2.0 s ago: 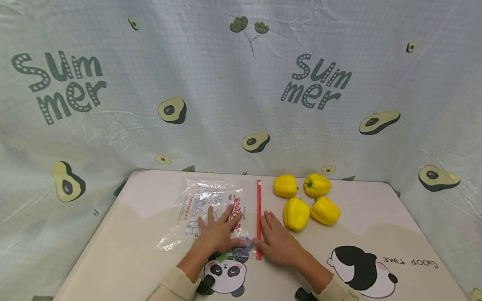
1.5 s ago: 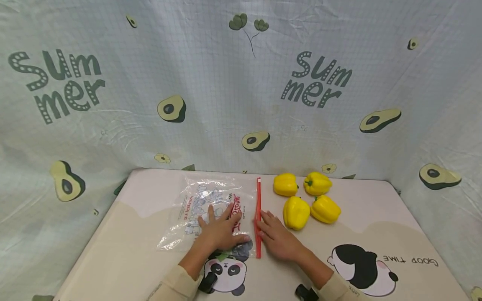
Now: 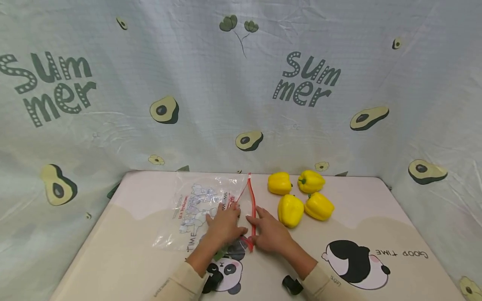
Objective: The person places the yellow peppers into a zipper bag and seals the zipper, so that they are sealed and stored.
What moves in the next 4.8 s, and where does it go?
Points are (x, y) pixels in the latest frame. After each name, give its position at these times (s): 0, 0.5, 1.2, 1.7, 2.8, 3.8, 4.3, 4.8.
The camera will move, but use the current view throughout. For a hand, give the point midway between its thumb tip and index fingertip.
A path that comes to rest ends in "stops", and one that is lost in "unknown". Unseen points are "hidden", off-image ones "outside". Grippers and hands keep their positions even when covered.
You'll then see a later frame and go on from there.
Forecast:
yellow bell pepper: (290, 211) (290, 211) (290, 211) (290, 211) (289, 210) (290, 208) (283, 210) (271, 213)
left hand: (241, 219) (229, 219) (227, 226) (227, 224) (228, 223) (228, 218) (231, 214) (230, 213)
right hand: (245, 228) (244, 225) (244, 225) (244, 225) (276, 207) (291, 208) (286, 211) (273, 212)

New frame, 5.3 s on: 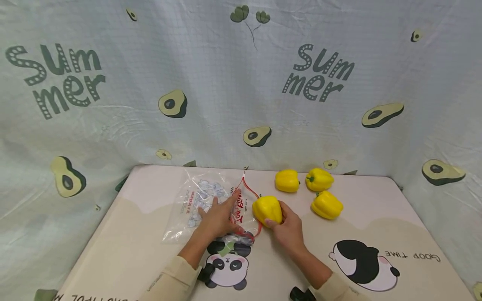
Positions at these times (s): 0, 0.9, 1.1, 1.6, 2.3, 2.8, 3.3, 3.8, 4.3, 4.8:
yellow bell pepper: (267, 211) (254, 205) (253, 205) (248, 206) (247, 202) (246, 199) (244, 197) (243, 194) (240, 192) (238, 190)
right hand: (269, 209) (254, 205) (252, 205) (248, 204) (246, 203) (246, 199) (244, 197) (246, 194) stops

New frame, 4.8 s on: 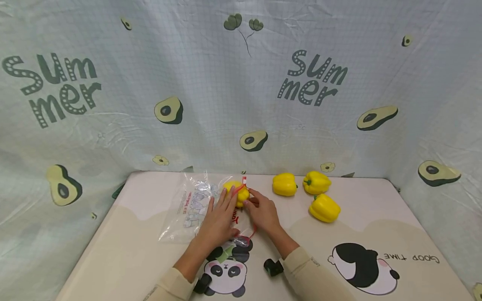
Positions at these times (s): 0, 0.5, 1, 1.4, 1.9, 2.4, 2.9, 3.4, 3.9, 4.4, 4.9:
yellow bell pepper: (236, 194) (233, 192) (233, 191) (232, 190) (230, 188) stops
right hand: (243, 195) (240, 195) (241, 194) (240, 194) (239, 197) (239, 197) (242, 198) (252, 197) (262, 195) (273, 194) (283, 192)

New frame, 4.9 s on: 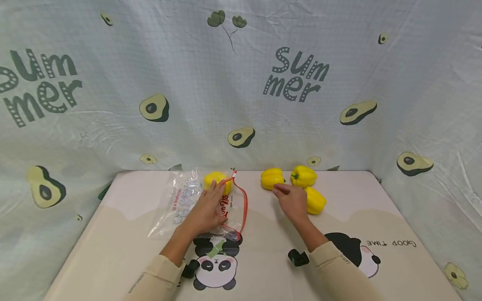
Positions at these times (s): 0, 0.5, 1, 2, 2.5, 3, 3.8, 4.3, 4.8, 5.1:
yellow bell pepper: (314, 201) (314, 201) (314, 201) (314, 201) (311, 200) (310, 202) (301, 204) (296, 204) (288, 203) (282, 203)
right hand: (271, 187) (282, 185) (294, 183) (314, 186) (310, 197) (309, 199) (301, 201) (296, 201) (288, 200) (282, 200)

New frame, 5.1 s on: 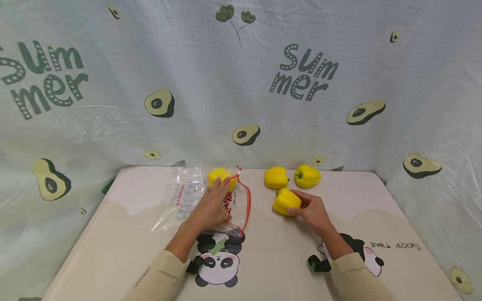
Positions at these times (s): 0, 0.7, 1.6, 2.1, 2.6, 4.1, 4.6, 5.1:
yellow bell pepper: (287, 202) (277, 202) (264, 200) (257, 199) (248, 198) (238, 189) (234, 187) (230, 185)
right hand: (285, 199) (276, 199) (262, 197) (255, 196) (246, 194) (237, 191) (238, 188) (235, 188)

